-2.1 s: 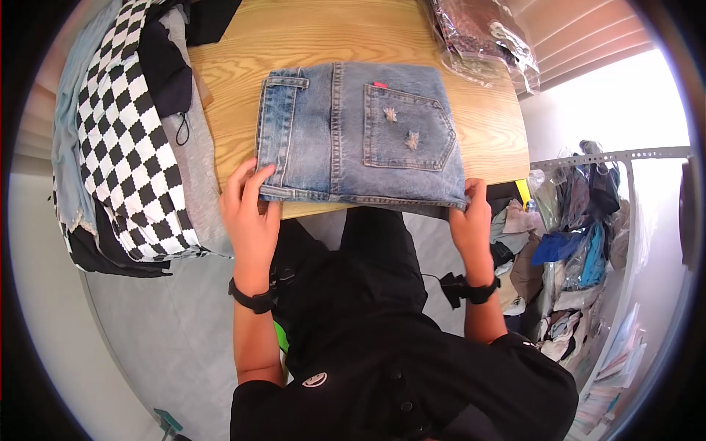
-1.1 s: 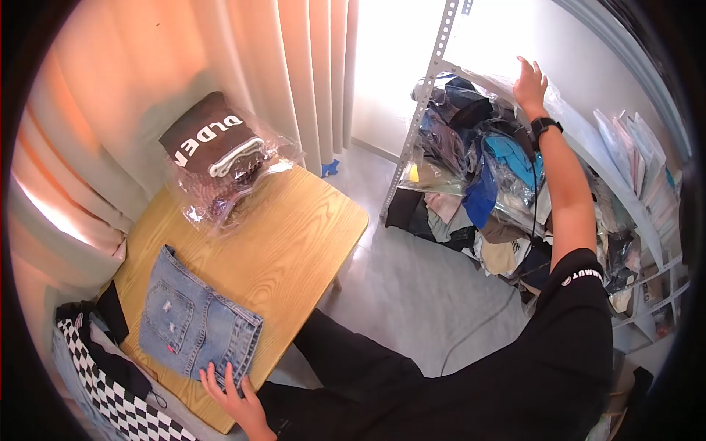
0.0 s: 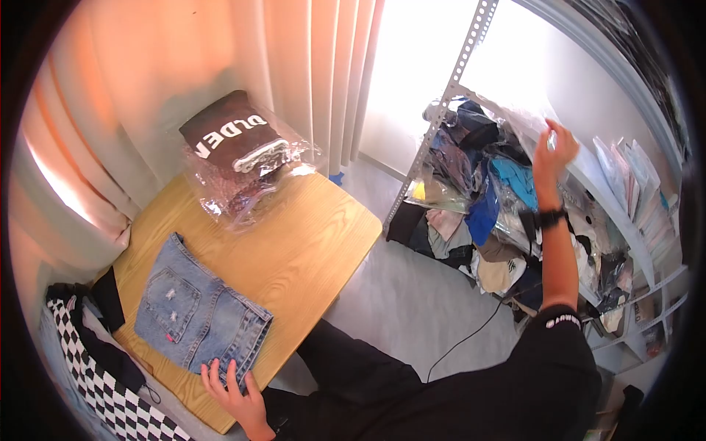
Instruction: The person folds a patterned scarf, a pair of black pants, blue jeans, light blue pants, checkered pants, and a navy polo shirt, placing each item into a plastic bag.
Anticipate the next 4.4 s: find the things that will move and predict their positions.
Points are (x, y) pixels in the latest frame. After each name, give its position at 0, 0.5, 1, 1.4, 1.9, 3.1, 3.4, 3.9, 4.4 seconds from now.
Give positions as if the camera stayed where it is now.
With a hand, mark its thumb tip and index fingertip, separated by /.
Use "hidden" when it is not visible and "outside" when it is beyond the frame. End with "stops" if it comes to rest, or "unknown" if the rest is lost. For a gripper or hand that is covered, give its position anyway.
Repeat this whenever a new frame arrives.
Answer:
folded blue denim jeans: (203, 312) (195, 327) (216, 371) (227, 365) (251, 388) (272, 427) (275, 419) (271, 394) (263, 390)
clear plastic bag: (532, 116) (385, 210) (166, 231) (182, 252) (196, 279) (196, 279) (194, 281) (180, 297) (191, 310)
left hand: (248, 375)/(236, 365) (247, 375)/(235, 373) (266, 410)/(261, 417) (259, 414)/(244, 413) (273, 432)/(252, 415) (184, 362)/(180, 345) (190, 354)/(189, 343) (192, 366)/(187, 360) (188, 373)/(183, 368)
right hand: (548, 130)/(548, 121) (484, 344)/(496, 338) (165, 318)/(157, 327) (190, 321)/(160, 309) (297, 377)/(291, 353) (357, 431)/(308, 416) (363, 423)/(313, 409) (358, 410)/(306, 390) (340, 400)/(296, 382)

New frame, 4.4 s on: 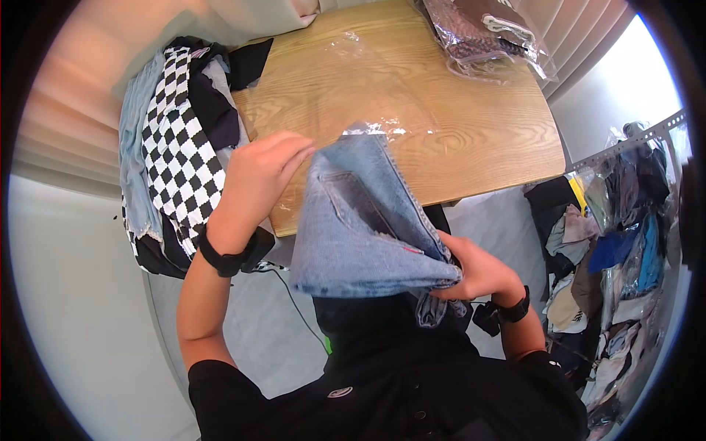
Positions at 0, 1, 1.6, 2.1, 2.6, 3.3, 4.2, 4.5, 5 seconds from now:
folded blue denim jeans: (366, 226) (381, 152) (375, 141) (351, 85) (414, 41) outside stops
clear plastic bag: (353, 105) (361, 112) (354, 114) (352, 96) (414, 46) (477, 1) stops
left hand: (312, 153)/(311, 144) (325, 254)/(326, 249) (386, 227)/(394, 204) (382, 227)/(385, 191) (377, 238)/(397, 213) (381, 236)/(397, 219) (336, 227)/(338, 209) (171, 201)/(152, 188) (129, 207)/(130, 202)
right hand: (437, 292)/(417, 242) (450, 238)/(465, 212) (415, 180)/(393, 178) (370, 119)/(361, 115) (426, 66)/(412, 56) (508, 22)/(502, 19) (539, 64)/(530, 57) (468, 168)/(477, 149) (445, 172)/(445, 156)

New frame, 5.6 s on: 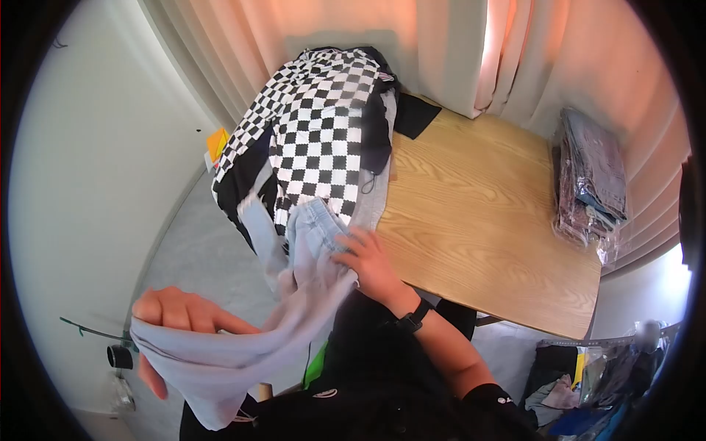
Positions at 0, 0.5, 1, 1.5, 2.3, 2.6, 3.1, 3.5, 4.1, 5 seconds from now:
light blue pants: (281, 314) (437, 273) (485, 248) (470, 255) (473, 270) (473, 273) (472, 269) (479, 265) (492, 249) (481, 243)
left hand: (159, 381)/(158, 342) (235, 197)/(234, 188) (378, 167)/(373, 144) (445, 319)/(446, 303) (387, 337)/(395, 329) (343, 373)/(350, 362) (292, 329)/(296, 303) (316, 276)/(320, 266) (372, 183)/(375, 187) (396, 164)/(390, 144)
right hand: (361, 266)/(346, 243) (586, 282)/(595, 262) (565, 284)/(580, 269) (482, 338)/(489, 323) (534, 331)/(519, 317) (547, 333)/(543, 315) (552, 329)/(553, 303) (558, 338)/(561, 318) (593, 299)/(593, 293) (577, 285)/(585, 280)

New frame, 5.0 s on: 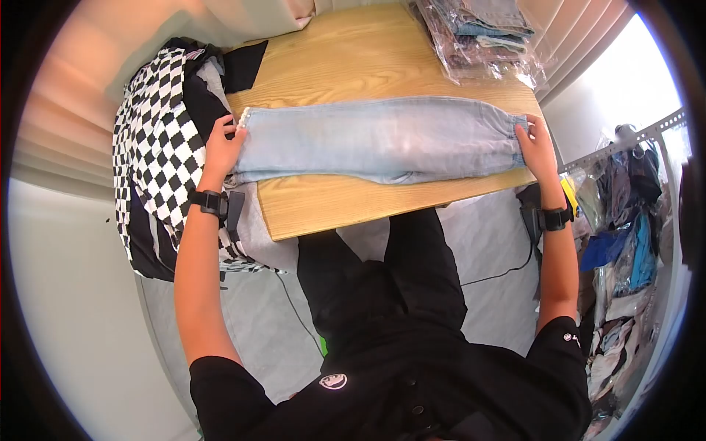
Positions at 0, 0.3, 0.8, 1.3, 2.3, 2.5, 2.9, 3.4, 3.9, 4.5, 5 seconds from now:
light blue pants: (384, 140) (386, 139) (396, 140) (359, 123) (352, 143) (347, 147) (350, 147) (355, 149) (366, 146) (373, 186) (389, 181)
clear plastic bag: hidden hidden hidden hidden hidden hidden hidden (685, 206) (617, 74) (263, 62) (349, 84)
left hand: (246, 127)/(231, 112) (260, 150)/(246, 129) (289, 193)/(268, 162) (322, 208)/(294, 168) (287, 150)/(276, 149) (290, 167)/(280, 167) (291, 165)/(282, 165) (294, 168)/(285, 170) (309, 168)/(298, 149) (334, 255)/(334, 232) (330, 229)/(337, 208)
right hand: (520, 125)/(525, 116) (527, 146)/(540, 141) (550, 139)/(553, 133) (366, 119)/(361, 73) (526, 190)/(528, 170) (654, 186)/(656, 175) (675, 208)/(685, 205) (682, 238)/(686, 233) (606, 218)/(619, 195) (350, 125)/(340, 119) (435, 242)/(434, 228)

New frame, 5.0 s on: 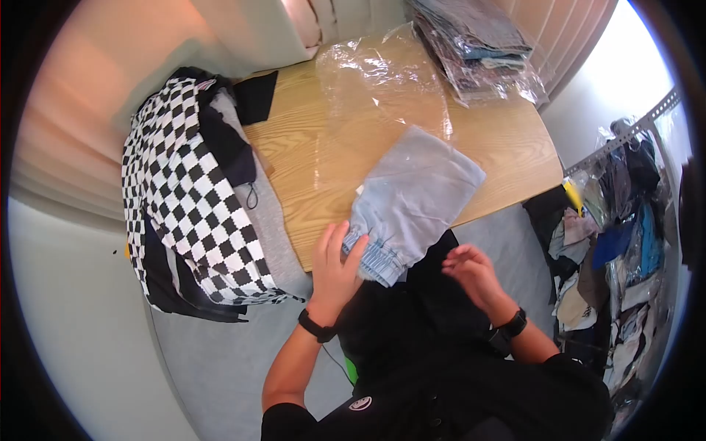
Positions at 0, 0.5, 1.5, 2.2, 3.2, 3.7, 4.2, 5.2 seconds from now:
light blue pants: (413, 204) (457, 247) (433, 251) (420, 206) (416, 203) (417, 200) (424, 199) (421, 195)
clear plastic bag: (381, 105) (381, 105) (397, 147) (380, 152) (392, 152) stops
left hand: (362, 255)/(370, 234) (482, 324)/(482, 287) (387, 182)/(393, 167) (384, 255)/(378, 237) (406, 247)/(403, 213) (427, 266)/(417, 230) (418, 270)/(420, 238) (437, 272)/(440, 231)
right hand: (461, 258)/(459, 245) (478, 256)/(457, 248) (452, 221)/(428, 210) (437, 181)/(411, 173) (470, 215)/(444, 208) (464, 217)/(435, 204) (439, 236)/(441, 208) (479, 235)/(451, 218)

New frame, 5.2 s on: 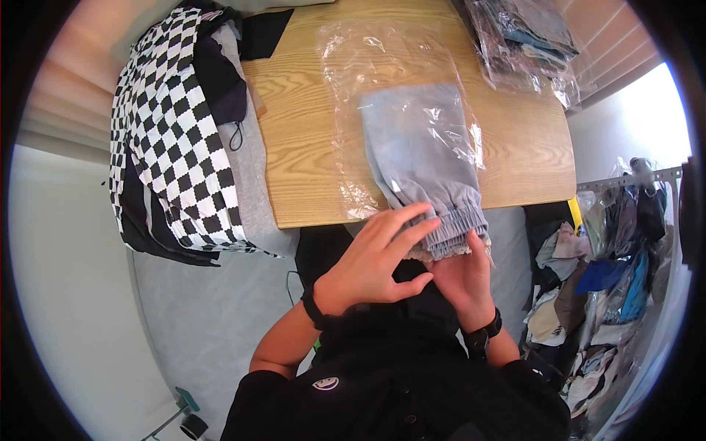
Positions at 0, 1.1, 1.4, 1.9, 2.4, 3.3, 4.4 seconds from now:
light blue pants: (424, 171) (396, 94) (389, 77) (394, 83) stops
clear plastic bag: (397, 116) (388, 105) (386, 96) (389, 108) (398, 107) (407, 126) (389, 108)
left hand: (422, 262)/(436, 218) (383, 228)/(389, 184) (383, 228)/(389, 183) (402, 221)/(405, 177) (420, 209)/(426, 174) (415, 211)/(420, 174) (406, 186)/(395, 151)
right hand: (477, 232)/(450, 204) (431, 135)/(417, 117) (422, 109)/(410, 96) (459, 214)/(445, 180) (456, 215)/(432, 194) (493, 196)/(491, 197) (471, 167)/(472, 162)

